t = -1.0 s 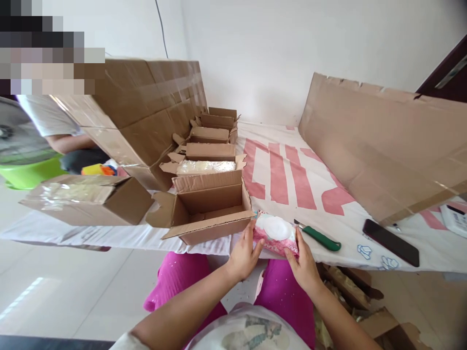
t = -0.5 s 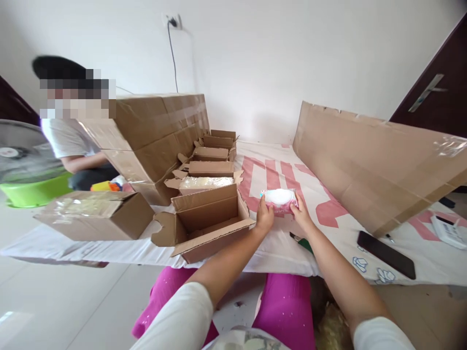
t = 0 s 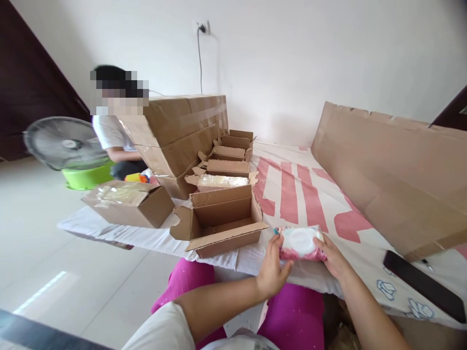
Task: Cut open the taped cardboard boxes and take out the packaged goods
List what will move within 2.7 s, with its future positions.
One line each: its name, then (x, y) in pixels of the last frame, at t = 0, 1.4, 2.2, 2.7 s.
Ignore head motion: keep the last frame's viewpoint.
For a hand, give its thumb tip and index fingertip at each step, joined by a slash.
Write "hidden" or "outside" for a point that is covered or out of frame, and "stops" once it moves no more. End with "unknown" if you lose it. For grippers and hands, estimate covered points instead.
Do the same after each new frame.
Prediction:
pink wet wipes pack: (301, 243) (230, 251) (230, 231) (230, 232)
open empty cardboard box: (223, 222) (215, 206) (221, 194) (214, 196)
left hand: (288, 259)/(283, 238) (203, 226)/(202, 224) (208, 207)/(207, 204) (195, 213)/(184, 210)
right hand: (313, 235)/(307, 230) (240, 239)/(241, 230) (238, 222)/(241, 216) (239, 220)/(244, 212)

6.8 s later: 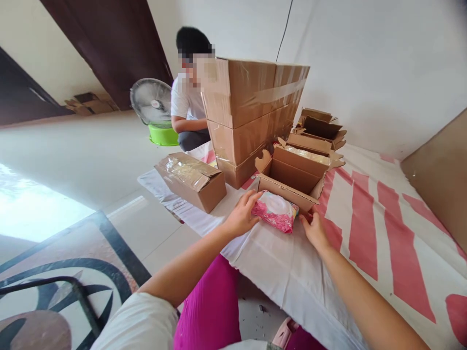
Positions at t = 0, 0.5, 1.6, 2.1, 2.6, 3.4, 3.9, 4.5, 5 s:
taped cardboard box: (192, 180) (194, 187) (367, 315) (366, 314) (352, 307) (366, 314) (369, 315) (362, 310) (367, 311)
green utility knife: hidden outside hidden (398, 294) hidden hidden (389, 298) hidden hidden
left hand: (257, 216)/(261, 197) (182, 168)/(172, 164) (314, 305)/(330, 295) (316, 310)/(329, 295) (316, 310)/(329, 296) (313, 306)/(329, 296) (314, 307)/(328, 296) stops
right hand: (300, 215)/(304, 209) (315, 266)/(315, 257) unknown

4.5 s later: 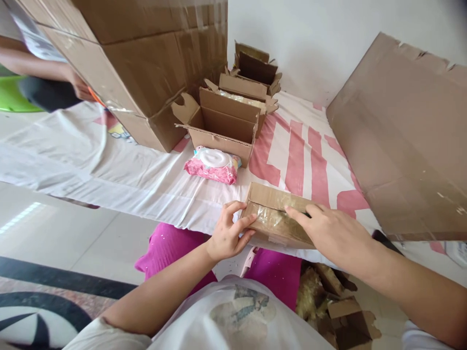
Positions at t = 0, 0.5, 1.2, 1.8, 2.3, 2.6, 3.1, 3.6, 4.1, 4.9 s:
taped cardboard box: (283, 217) (287, 216) (290, 218) (285, 221) (288, 225) (289, 224) (287, 225) (287, 222) (287, 222) (285, 229)
left hand: (251, 228)/(256, 216) (250, 227)/(255, 215) (247, 232)/(246, 213) (237, 228)/(239, 222) (241, 215)/(243, 196) (243, 210)/(244, 198) (244, 201)/(240, 202) (276, 320)/(286, 329) (267, 281)/(272, 289) (260, 251)/(259, 251)

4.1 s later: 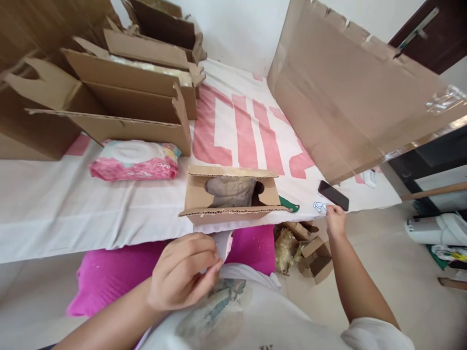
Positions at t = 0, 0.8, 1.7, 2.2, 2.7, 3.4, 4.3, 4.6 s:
taped cardboard box: (233, 197) (231, 204) (236, 200) (234, 201) (234, 205) (87, 197) stops
white and yellow pouch: (231, 191) (231, 191) (229, 201) (268, 172) (321, 163) (246, 203) stops
left hand: (218, 259)/(220, 264) (210, 234)/(207, 234) (208, 226)/(220, 203) (205, 220)/(185, 187) (174, 216)/(178, 190) (21, 242)/outside (228, 212)/(223, 189) (227, 209)/(223, 193)
right hand: (324, 200)/(323, 207) (271, 197)/(264, 195) (232, 199)/(235, 200) (293, 174)/(295, 171) (325, 178)/(320, 179) (266, 200)/(265, 197) (259, 209)/(256, 196) (257, 209)/(255, 196)

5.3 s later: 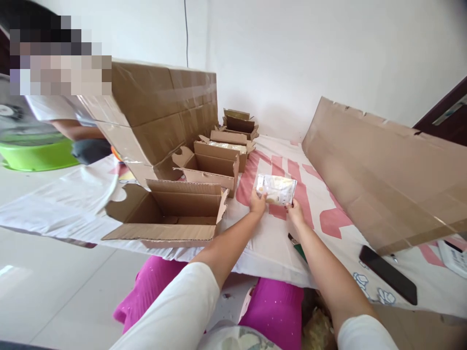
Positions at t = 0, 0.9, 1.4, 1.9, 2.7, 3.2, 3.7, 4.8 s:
white and yellow pouch: (276, 190) (273, 194) (271, 203) (262, 247) (252, 258) (248, 278) (146, 200) (179, 212)
left hand: (265, 193)/(260, 188) (260, 201)/(258, 193) (260, 211)/(255, 201) (249, 248)/(243, 239) (238, 258)/(232, 251) (228, 288)/(224, 269) (124, 212)/(111, 201) (102, 252)/(104, 249)
right hand: (286, 202)/(285, 200) (282, 206)/(283, 203) (281, 215)/(282, 209) (276, 236)/(275, 235) (264, 242)/(269, 248) (276, 262)/(269, 262) (269, 250)/(267, 256) (262, 259)/(268, 270)

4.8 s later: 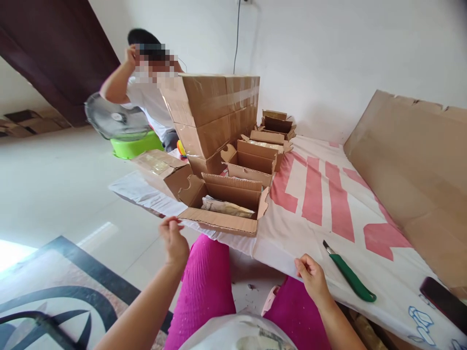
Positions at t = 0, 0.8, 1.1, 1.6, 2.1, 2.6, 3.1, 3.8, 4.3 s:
taped cardboard box: (225, 206) (229, 200) (230, 199) stops
taped cardboard box: (162, 172) (162, 172) (162, 172) (162, 172) (162, 172) (154, 172) (151, 185) (154, 201) (152, 233)
left hand: (173, 222)/(173, 220) (218, 214)/(209, 210) (219, 213)/(209, 206) (220, 212)/(208, 202) unknown
right hand: (296, 259)/(300, 272) (289, 259)/(294, 271) (288, 259)/(294, 271) (288, 258)/(293, 270) (264, 248)/(270, 233) (260, 242)/(264, 234) (261, 241)/(261, 240) (262, 241)/(261, 243) (241, 269)/(246, 242)

